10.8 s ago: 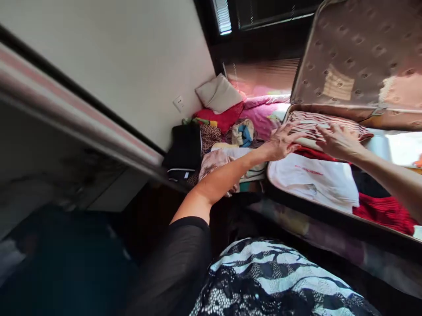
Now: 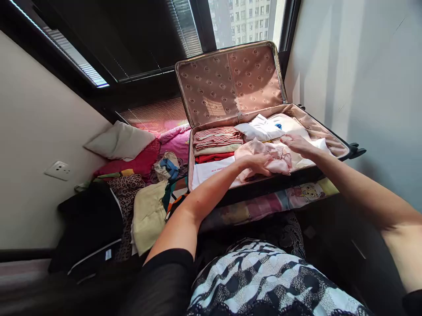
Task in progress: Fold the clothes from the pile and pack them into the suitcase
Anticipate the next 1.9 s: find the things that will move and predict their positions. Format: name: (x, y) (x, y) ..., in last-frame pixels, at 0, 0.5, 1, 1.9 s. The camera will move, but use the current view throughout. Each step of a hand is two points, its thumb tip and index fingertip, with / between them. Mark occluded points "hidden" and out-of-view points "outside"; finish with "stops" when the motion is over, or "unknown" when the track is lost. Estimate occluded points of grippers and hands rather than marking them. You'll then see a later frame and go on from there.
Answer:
pale pink floral garment: (264, 160) (263, 159) (253, 162) (253, 162)
left hand: (270, 174)/(274, 163) (263, 177)/(268, 160) (151, 222)/(150, 216) unknown

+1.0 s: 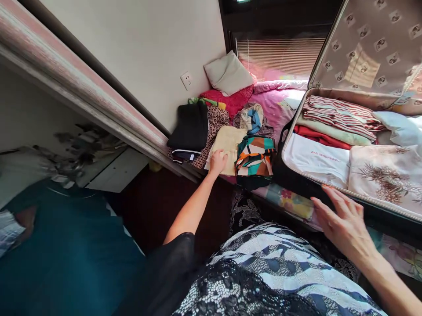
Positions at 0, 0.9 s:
right hand: (316, 216)/(312, 201) (277, 198)/(274, 190)

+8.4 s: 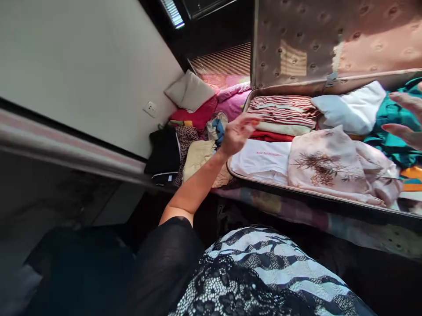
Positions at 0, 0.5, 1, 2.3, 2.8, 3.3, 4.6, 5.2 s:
small peach garment: (223, 176) (222, 171) (203, 169) hidden hidden hidden outside outside
brown striped garment: hidden (221, 163) (221, 163) (221, 163) (221, 163) (229, 164) (204, 200) (274, 158)
left hand: (256, 130)/(257, 127) (232, 181)/(230, 169) (206, 163)/(208, 163) (234, 199)/(237, 195) (235, 199)/(238, 196) (224, 179)/(220, 174) unknown

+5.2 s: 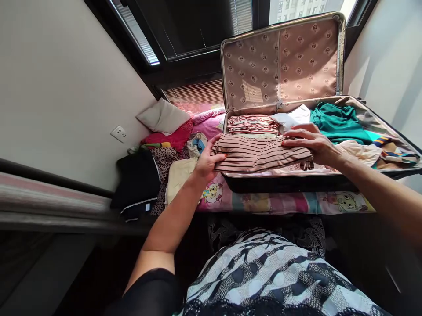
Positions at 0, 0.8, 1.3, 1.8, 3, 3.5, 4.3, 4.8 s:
brown striped garment: (260, 154) (261, 163) stops
pale yellow garment: (180, 176) (180, 176) (182, 183) (176, 181) (247, 131) (256, 139) (254, 144) (254, 144)
white garment with dark logo: (198, 177) (198, 177) (198, 177) (198, 177) (198, 177) (198, 177) (182, 181) (181, 182)
left hand: (227, 159)/(224, 140) (253, 173)/(255, 156) (181, 200)/(172, 195) (183, 187)/(178, 189) (215, 124)/(214, 121) (254, 151)/(250, 136) (197, 195)/(187, 188) (175, 194)/(177, 190)

